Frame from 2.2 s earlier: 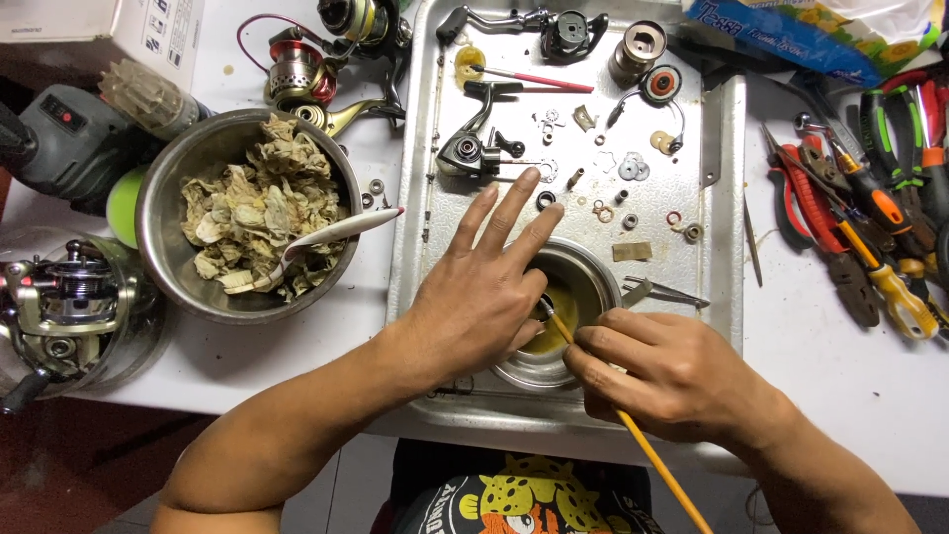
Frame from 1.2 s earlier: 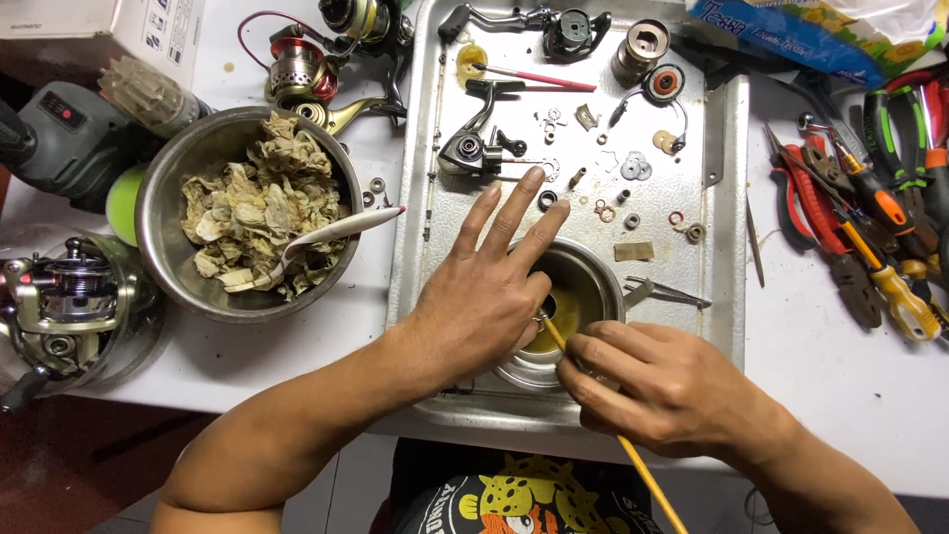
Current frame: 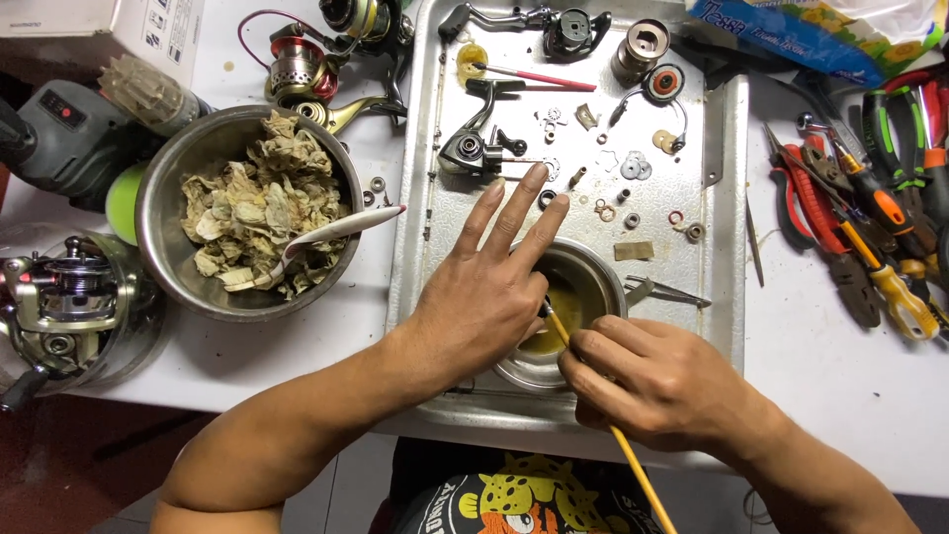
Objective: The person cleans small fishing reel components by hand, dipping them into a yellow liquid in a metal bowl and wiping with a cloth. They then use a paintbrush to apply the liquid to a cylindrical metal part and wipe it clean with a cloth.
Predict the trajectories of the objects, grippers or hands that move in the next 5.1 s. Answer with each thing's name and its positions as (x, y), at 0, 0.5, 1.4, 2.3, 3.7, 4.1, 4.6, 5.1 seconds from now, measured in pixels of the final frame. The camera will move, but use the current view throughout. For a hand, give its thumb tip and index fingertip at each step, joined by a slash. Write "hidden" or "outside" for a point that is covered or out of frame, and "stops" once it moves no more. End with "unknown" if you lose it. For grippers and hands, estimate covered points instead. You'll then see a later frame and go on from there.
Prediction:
long yellow-handled paintbrush: (618, 433) (618, 439) (617, 437) (629, 421) (744, 370) (779, 292) (784, 331) (790, 363)
small dark cylindrical metal reel part: (543, 309) (543, 309) (543, 308) (545, 307) (544, 299) (547, 296) (549, 290) (560, 298)
left hand: (542, 313)/(519, 291) (541, 318)/(522, 291) (534, 308)/(517, 298) (534, 309)/(521, 293) (532, 318)/(527, 293) (536, 325)/(575, 268) (532, 312)/(569, 272) (539, 313)/(564, 279)
right hand: (571, 368)/(571, 357) (567, 367)/(569, 363) (566, 368)/(565, 362) (575, 373)/(571, 351) (661, 324)/(632, 334) (709, 278)/(679, 300) (683, 321)/(669, 311) (682, 337)/(656, 315)

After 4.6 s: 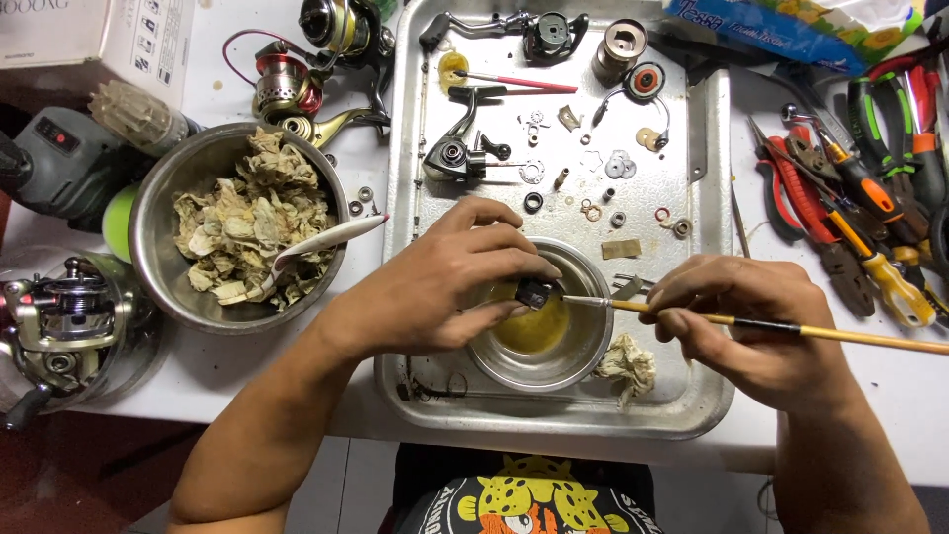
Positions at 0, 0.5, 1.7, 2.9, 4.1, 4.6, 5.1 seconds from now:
long yellow-handled paintbrush: (764, 325) (768, 357) (730, 408) (724, 394) (719, 403) (723, 396) (730, 386)
left hand: (519, 315)/(553, 274) (524, 316)/(548, 280) (524, 318)/(540, 285) (521, 316)/(537, 284) (522, 317)/(543, 276) (520, 317)/(541, 297) (527, 318)/(544, 298)
right hand: (665, 319)/(652, 309) (661, 334)/(637, 313) (624, 349)/(606, 325) (612, 342)/(592, 340) (613, 348)/(595, 340) (616, 349)/(597, 343) (624, 340)/(599, 340)

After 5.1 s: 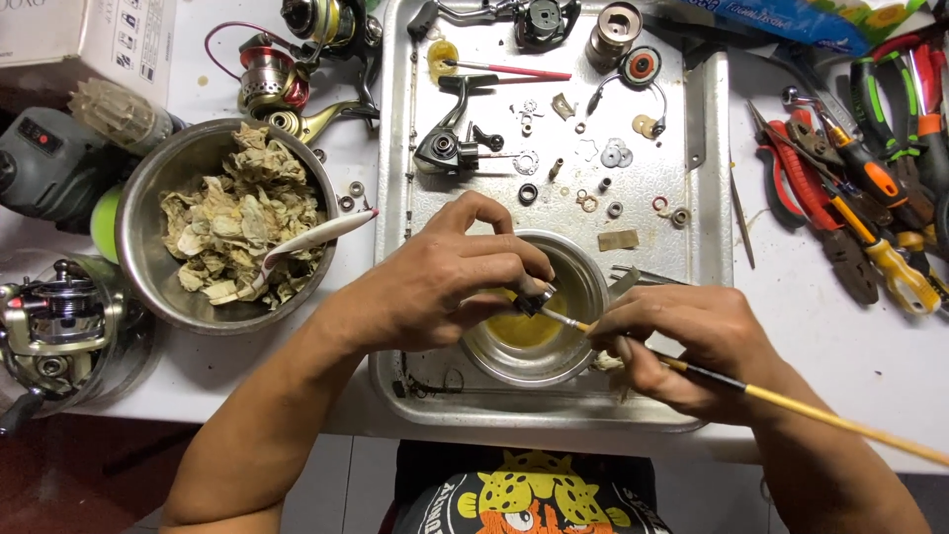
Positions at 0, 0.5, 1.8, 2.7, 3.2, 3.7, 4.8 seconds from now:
long yellow-handled paintbrush: (727, 381) (737, 363) (753, 363) (751, 371) (737, 398) (734, 392) (732, 390)
left hand: (520, 315)/(536, 294) (525, 311)/(541, 291) (514, 317)/(541, 280) (511, 308)/(533, 281) (520, 305)/(529, 277) stops
right hand: (618, 336)/(592, 336) (630, 331)/(603, 331) (629, 342)/(610, 318) (618, 348)/(599, 325) (601, 341)/(585, 320) (615, 332)/(593, 308) (610, 328)/(594, 311)

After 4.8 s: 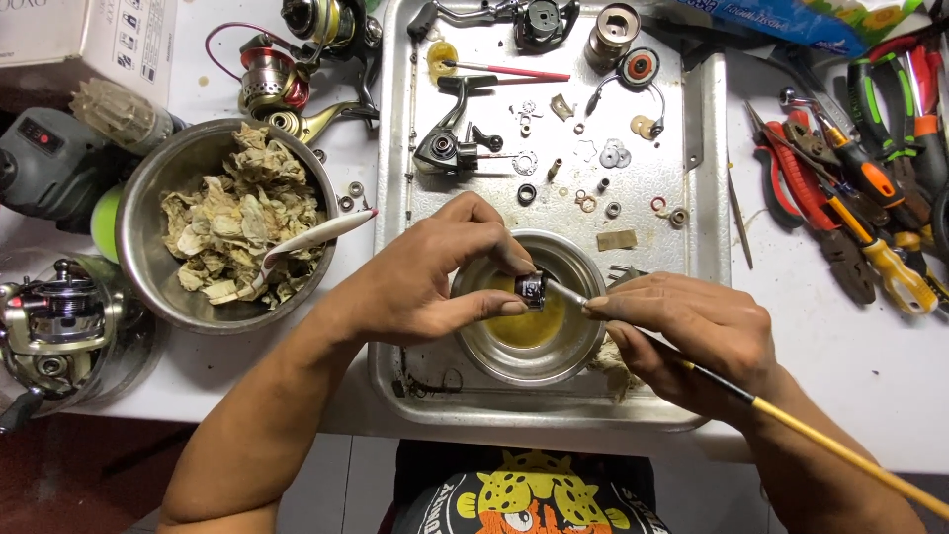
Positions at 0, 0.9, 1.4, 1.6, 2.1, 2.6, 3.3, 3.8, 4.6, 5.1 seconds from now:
long yellow-handled paintbrush: (730, 387) (734, 375) (743, 365) (733, 365) (743, 361) (736, 377) (725, 402) (715, 429) (752, 372) (752, 375)
right hand: (609, 326)/(593, 309) (615, 323)/(593, 309) (617, 324)/(596, 310) (608, 329)/(589, 315) (624, 318)/(598, 304) (611, 333)/(594, 315) (601, 338)/(592, 314) (598, 353)/(583, 317) (627, 350)/(593, 334) (627, 338)/(597, 327)

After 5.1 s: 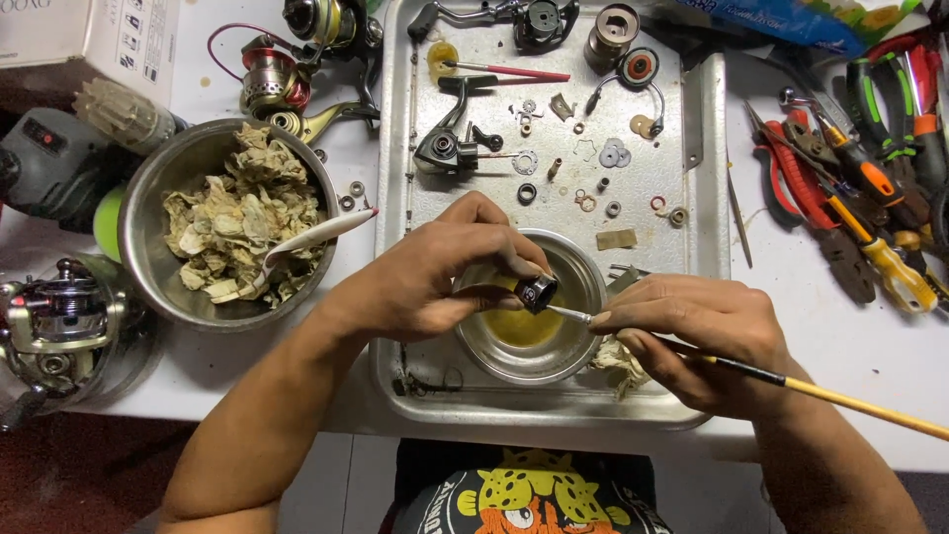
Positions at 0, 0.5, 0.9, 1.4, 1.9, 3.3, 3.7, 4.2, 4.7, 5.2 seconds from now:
long yellow-handled paintbrush: (752, 371) (748, 364) (832, 265) (796, 169) (833, 224) (710, 302) (729, 287) (749, 165) (733, 149) (681, 80)
small dark cylindrical metal reel part: (537, 292) (535, 289) (532, 300) (535, 313) (525, 289) (535, 296) (537, 303) (532, 280) (525, 275) (508, 270)
left hand: (513, 305)/(538, 270) (515, 306)/(536, 269) (513, 323)/(542, 281) (538, 337)/(550, 291) (527, 322)/(547, 270) (537, 323)/(563, 266) (546, 329)/(570, 273) (529, 298)/(530, 264) (524, 302)/(535, 259) (511, 298)/(539, 242)
right hand: (627, 335)/(598, 325) (619, 325)/(598, 308) (748, 237)/(719, 263) (731, 233)/(774, 255) (765, 228)/(750, 239) (645, 305)/(639, 295) (647, 284)/(645, 277) (736, 209)/(785, 244) (745, 182)/(780, 223) (699, 102)/(754, 101)

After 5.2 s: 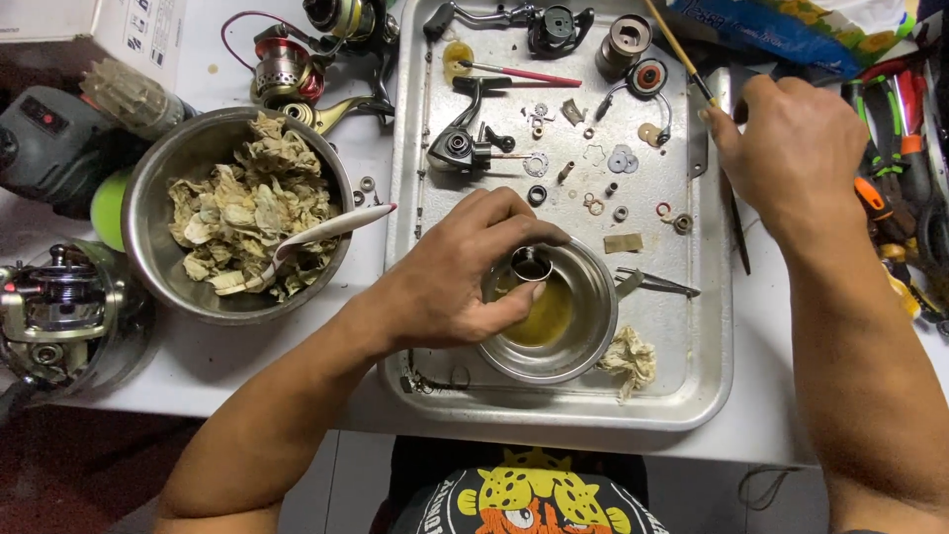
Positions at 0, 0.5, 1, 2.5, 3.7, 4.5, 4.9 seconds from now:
small dark cylindrical metal reel part: (529, 266) (552, 262) (567, 262) (581, 286) (587, 297) (588, 294) (589, 282)
crumpled stained wiping cloth: (629, 359) (630, 358) (589, 292) (602, 309) (626, 308) stops
left hand: (533, 293)/(561, 240) (551, 275)/(574, 247) (554, 289)/(569, 239) (572, 306)/(588, 264) (575, 317)/(593, 279) (578, 331)/(595, 262) (587, 299)/(577, 298)
right hand: (707, 111)/(758, 113) (631, 376)/(632, 344) (590, 304)/(582, 268) (596, 320)/(583, 311) (608, 311)/(595, 302) (607, 312)/(608, 326) (608, 304)/(592, 296)

